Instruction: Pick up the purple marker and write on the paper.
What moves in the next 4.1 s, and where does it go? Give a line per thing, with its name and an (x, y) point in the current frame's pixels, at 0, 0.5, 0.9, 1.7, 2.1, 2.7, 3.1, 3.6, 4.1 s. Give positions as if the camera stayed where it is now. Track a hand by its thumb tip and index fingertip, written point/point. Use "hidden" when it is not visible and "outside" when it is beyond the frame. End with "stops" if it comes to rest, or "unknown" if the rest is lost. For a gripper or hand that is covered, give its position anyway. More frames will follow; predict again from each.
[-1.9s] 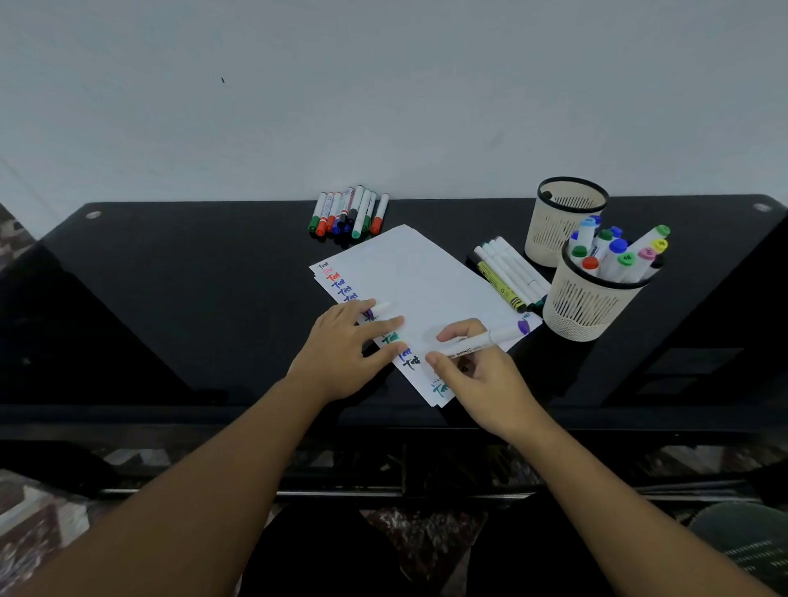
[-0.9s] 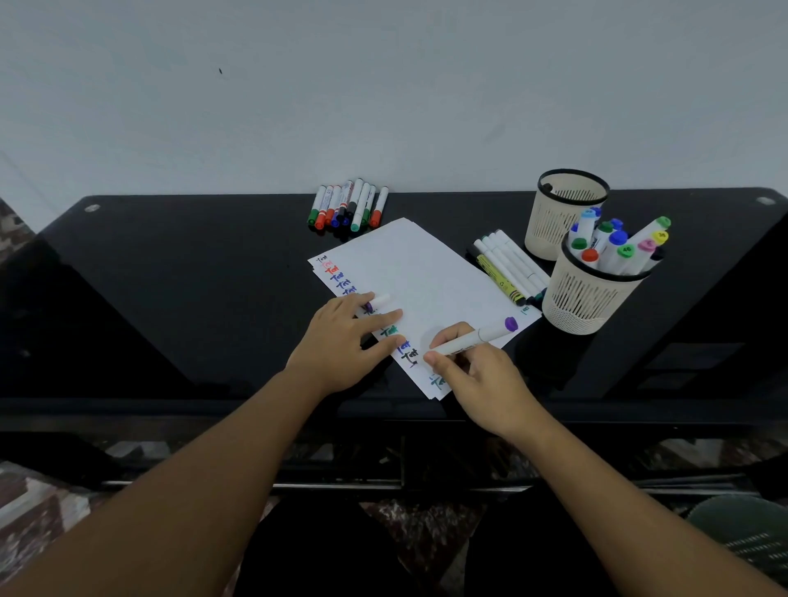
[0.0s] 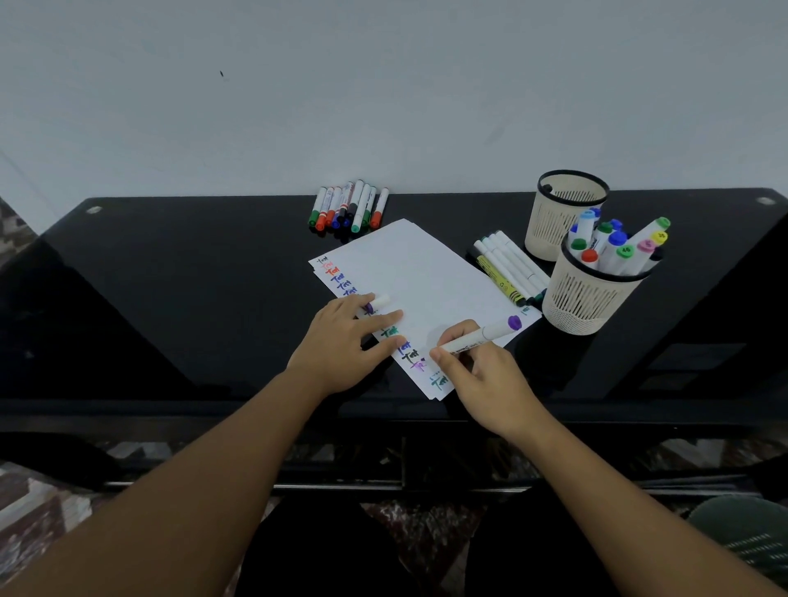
white marker with purple ends: (475, 337) (473, 338) (476, 337) (475, 351) (463, 327) (432, 305) (430, 311) (416, 313) hidden
left hand: (397, 337)/(398, 312) (397, 336)/(398, 313) (398, 337)/(399, 312) (384, 323)/(372, 285) (369, 311)/(371, 302) (364, 307)/(368, 297) (366, 308)/(371, 296) (372, 313)/(376, 301) (381, 317)/(365, 283)
right hand: (437, 348)/(442, 350) (436, 348)/(440, 349) (437, 348)/(445, 351) (456, 354)/(442, 315) (450, 303)/(457, 273) (435, 306)/(423, 294) (431, 312)/(418, 301) (415, 317)/(401, 288) (423, 299)/(392, 258)

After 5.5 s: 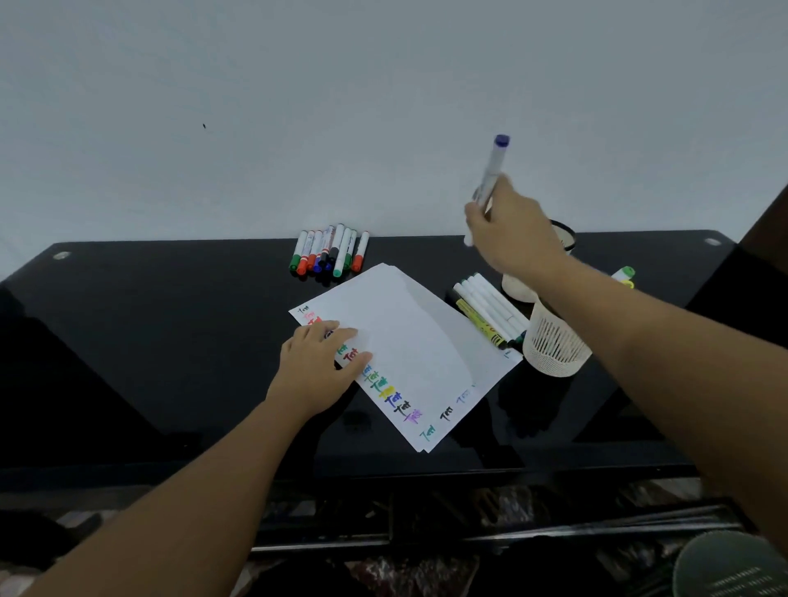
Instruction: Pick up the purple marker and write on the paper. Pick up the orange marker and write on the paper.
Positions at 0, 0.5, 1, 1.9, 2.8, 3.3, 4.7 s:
white marker with purple ends: (488, 187) (558, 189) (551, 208) (538, 241) stops
white marker with orange ends: (361, 251) (361, 251) (361, 251) (358, 248) (344, 289) (343, 309) (360, 266)
orange marker cap: hidden hidden hidden hidden hidden (333, 311) (291, 310)
left hand: (364, 350)/(355, 328) (364, 350)/(355, 327) (367, 348)/(356, 325) (343, 327)/(329, 309) (317, 312)/(302, 281) (322, 317)/(323, 299) (317, 324)/(305, 311)
right hand: (472, 199)/(483, 207) (541, 204)/(559, 204) (489, 199)/(499, 202) (377, 260)/(351, 258) (342, 291)/(344, 290) (330, 307)/(332, 306) (337, 276)/(339, 276)

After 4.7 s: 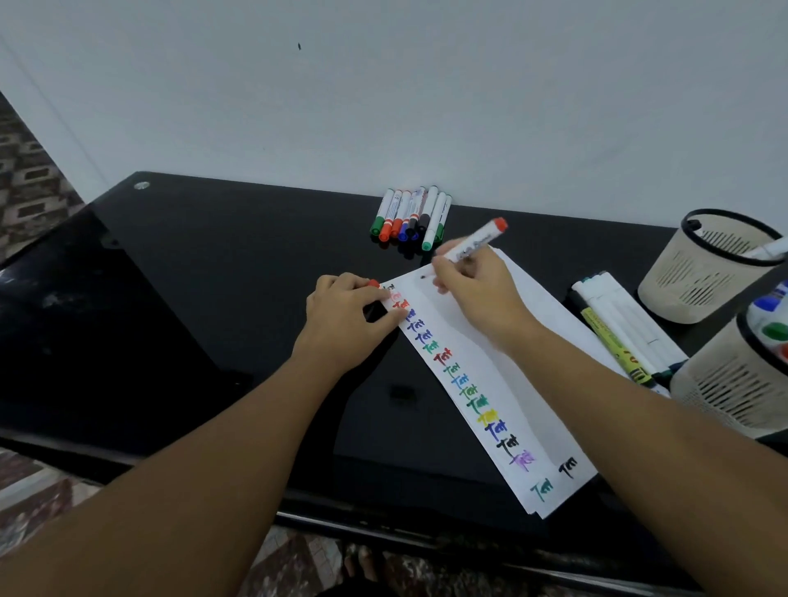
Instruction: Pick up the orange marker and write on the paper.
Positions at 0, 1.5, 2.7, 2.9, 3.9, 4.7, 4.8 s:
white marker with orange ends: (469, 245) (447, 261) (449, 259) (446, 260) (434, 281) (434, 292) (437, 295)
orange marker cap: (372, 284) (371, 283) (370, 283) (371, 283) (371, 281) (393, 296) (396, 296)
left hand: (402, 307)/(386, 287) (406, 308)/(385, 283) (406, 308)/(386, 285) (403, 306)/(385, 272) (369, 290)/(372, 280) (389, 301)/(393, 286) (390, 302)/(395, 284)
right hand: (436, 253)/(437, 252) (422, 264)/(428, 275) (425, 261)/(433, 275) (425, 262)/(430, 271) (435, 291)/(428, 267) (436, 291)/(421, 286) (438, 293)/(423, 285)

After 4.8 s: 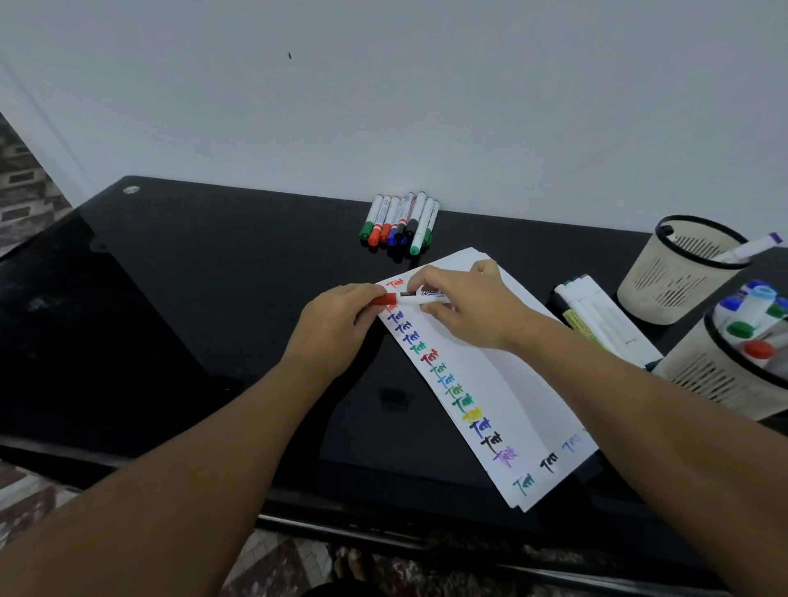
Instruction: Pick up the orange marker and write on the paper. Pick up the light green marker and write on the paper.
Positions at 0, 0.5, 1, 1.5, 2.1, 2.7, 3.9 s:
white marker with orange ends: (425, 298) (422, 282) (452, 277) (505, 265) (709, 152) (676, 237) (676, 237)
left hand: (379, 305)/(384, 287) (397, 317)/(375, 291) (396, 316)/(377, 286) (445, 349)/(418, 299) (447, 352)/(419, 305) (449, 352)/(419, 304) (412, 326)/(392, 296)
right hand: (425, 296)/(411, 289) (426, 285)/(400, 252) (457, 286)/(426, 257) (501, 273)/(500, 280) (706, 156)/(729, 147) (721, 196)/(746, 192) (446, 251)/(415, 234)

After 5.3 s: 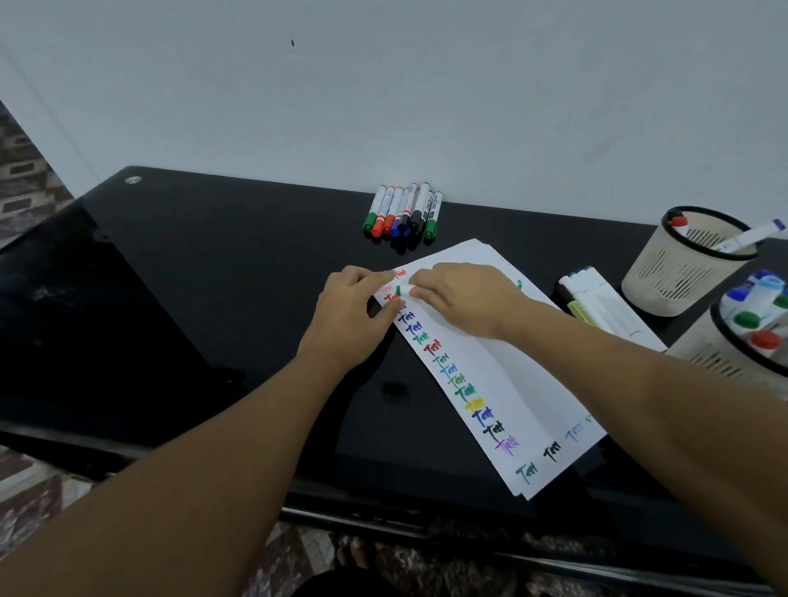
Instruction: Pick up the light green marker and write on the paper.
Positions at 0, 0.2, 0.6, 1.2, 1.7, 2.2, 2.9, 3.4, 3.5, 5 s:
white marker with light green ends: (456, 288) (456, 285) (455, 280) (451, 233) (454, 261) (450, 262) (456, 261) (455, 261) (453, 262) (438, 286)
white and light green marker cap: (405, 291) (398, 292) (374, 286) (375, 287) (375, 287) (375, 287) (375, 287) (375, 287) (375, 287) (381, 282)
left hand: (397, 301)/(391, 270) (395, 299)/(394, 280) (376, 289)/(364, 268) (377, 288)/(372, 265) (379, 288)/(372, 265) (378, 288)/(371, 265) (378, 288)/(371, 266) (377, 289)/(373, 266) (377, 289)/(373, 265) (374, 290)/(380, 280)
right hand: (415, 286)/(420, 294) (406, 285)/(401, 280) (441, 260)/(416, 274) (431, 243)/(425, 257) (424, 259)/(424, 270) (421, 263)/(421, 270) (428, 263)/(427, 270) (428, 261)/(428, 268) (426, 262)/(426, 269) (432, 285)/(423, 276)

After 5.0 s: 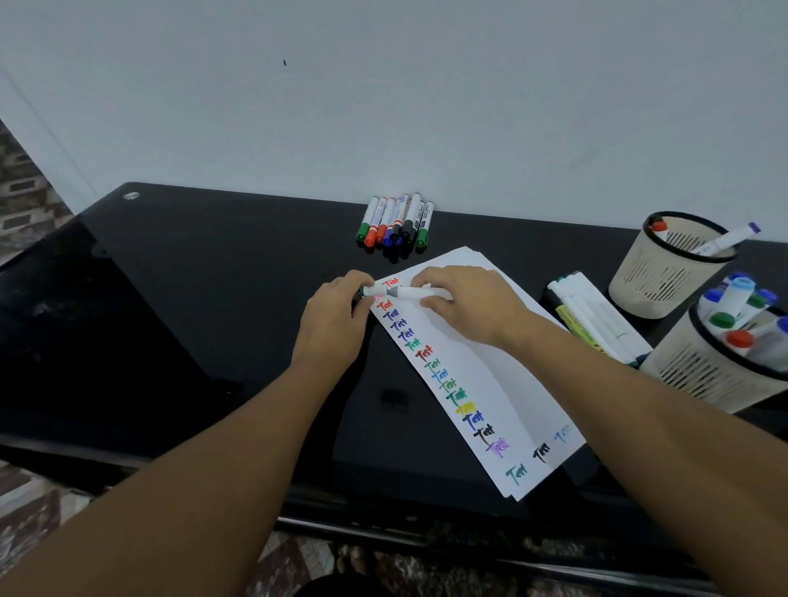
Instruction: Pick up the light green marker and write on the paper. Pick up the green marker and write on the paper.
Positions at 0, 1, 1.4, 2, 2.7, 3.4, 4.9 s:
white marker with light green ends: (428, 293) (430, 286) (451, 259) (532, 240) (755, 160) hidden (665, 229)
left hand: (366, 299)/(372, 288) (400, 318)/(384, 296) (408, 321)/(389, 286) (472, 368)/(458, 318) (482, 374)/(453, 321) (475, 366)/(454, 316) (405, 318)/(388, 294)
right hand: (423, 292)/(414, 284) (440, 295)/(410, 262) (465, 285)/(433, 277) (525, 252)/(536, 279) (733, 171)/(752, 175) (671, 174)/(676, 188) (434, 238)/(432, 227)

